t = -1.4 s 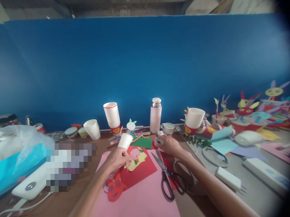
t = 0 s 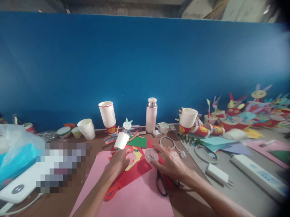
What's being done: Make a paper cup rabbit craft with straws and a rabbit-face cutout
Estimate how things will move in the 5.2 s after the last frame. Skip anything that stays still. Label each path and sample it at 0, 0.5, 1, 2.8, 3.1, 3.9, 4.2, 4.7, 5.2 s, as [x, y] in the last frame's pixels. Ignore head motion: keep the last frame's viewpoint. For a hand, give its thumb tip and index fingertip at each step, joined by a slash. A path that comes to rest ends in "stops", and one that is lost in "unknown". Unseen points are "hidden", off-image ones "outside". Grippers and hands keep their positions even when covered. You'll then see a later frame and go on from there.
clear tape roll: [151, 156] [151, 164] [144, 182] [139, 186] stops
small pink paper cutout: [131, 158] [135, 168] [135, 191] hidden hidden hidden hidden hidden hidden
left hand: [127, 159]/[130, 155] [130, 161]/[131, 164] [133, 183]/[133, 188] unknown
right hand: [155, 159]/[153, 146] [154, 168]/[152, 150] [151, 192]/[142, 168] [140, 201]/[139, 172] [142, 205]/[139, 173] [158, 159]/[157, 163] [168, 147]/[167, 150] [168, 149]/[167, 148] unknown

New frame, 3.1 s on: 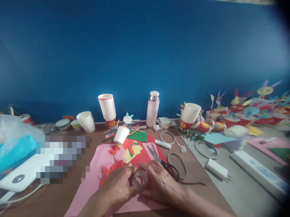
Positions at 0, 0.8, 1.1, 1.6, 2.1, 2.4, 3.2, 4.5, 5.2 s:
left hand: [142, 183]/[139, 181] [140, 184]/[141, 185] [139, 185]/[142, 182] [137, 186]/[142, 180] [138, 187]/[143, 174] [138, 187]/[143, 178] [138, 188]/[142, 179] [139, 187]/[141, 182] [139, 188]/[142, 178]
right hand: [142, 197]/[140, 166] [159, 153]/[157, 157] [169, 142]/[168, 144] [169, 143]/[167, 143] unknown

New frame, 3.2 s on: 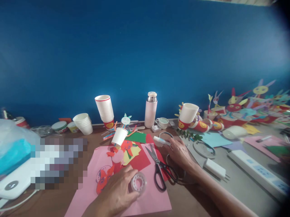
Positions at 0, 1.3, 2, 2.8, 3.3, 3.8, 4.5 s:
white and blue glue stick: [162, 141] [157, 150] [164, 143] [165, 146] stops
paper cup rabbit with straw arms: [120, 136] [120, 136] [120, 136] [120, 136] [118, 137] [115, 136] [157, 130]
left hand: [136, 192]/[140, 182] [137, 190]/[139, 185] [137, 191]/[140, 181] [138, 194]/[140, 174] [137, 194]/[142, 170] [134, 199]/[139, 175] [135, 198]/[137, 171]
right hand: [168, 145]/[166, 142] [161, 149]/[161, 147] [169, 147]/[167, 146] [136, 136]/[135, 138] [121, 133]/[123, 129] [120, 131]/[120, 132] [159, 126]/[159, 128]

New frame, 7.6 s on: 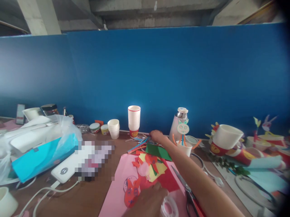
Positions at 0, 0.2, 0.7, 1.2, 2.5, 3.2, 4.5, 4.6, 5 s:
bunch of colored straws: [140, 143] [140, 143] [138, 144] [138, 148] stops
right hand: [151, 138]/[151, 135] [151, 139]/[151, 136] [145, 136]/[145, 133] [146, 146]/[145, 145] [159, 148]/[157, 148] [153, 156]/[149, 156] [157, 150]/[154, 149] [156, 147]/[154, 147] [149, 141]/[150, 138]

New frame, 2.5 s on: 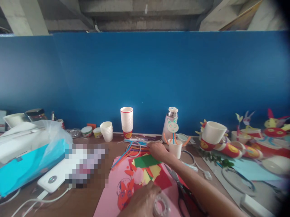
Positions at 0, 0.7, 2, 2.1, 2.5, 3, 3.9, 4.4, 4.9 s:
white marker pen: [144, 136] [144, 136] [144, 136] [144, 136] [144, 136] [139, 135] [126, 128] [135, 121] [179, 173]
left hand: outside/[163, 192] outside/[165, 196] outside/[167, 192] outside/[166, 194] outside/[163, 196] outside/[162, 196] outside/[161, 202] outside/[161, 206] [163, 214]/[166, 198]
right hand: [152, 148]/[150, 148] [147, 156]/[143, 156] [151, 150]/[148, 149] [150, 147]/[148, 147] [143, 142]/[144, 138] [142, 139]/[143, 136] [139, 128]/[138, 127] [143, 124]/[141, 121] [175, 173]/[173, 175]

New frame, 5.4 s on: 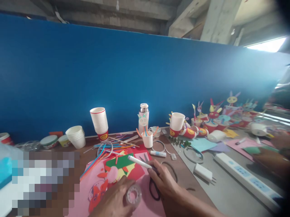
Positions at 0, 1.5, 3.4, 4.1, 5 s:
white marker pen: [140, 162] [134, 174] [129, 179] [122, 165] [137, 156]
left hand: [133, 204]/[138, 187] [133, 180]/[135, 178] [134, 184]/[137, 189] [121, 169]/[126, 171] [132, 192]/[134, 174]
right hand: [149, 169]/[148, 169] [145, 191]/[144, 192] [143, 200]/[137, 203] [154, 155]/[152, 155] [144, 151]/[140, 155]

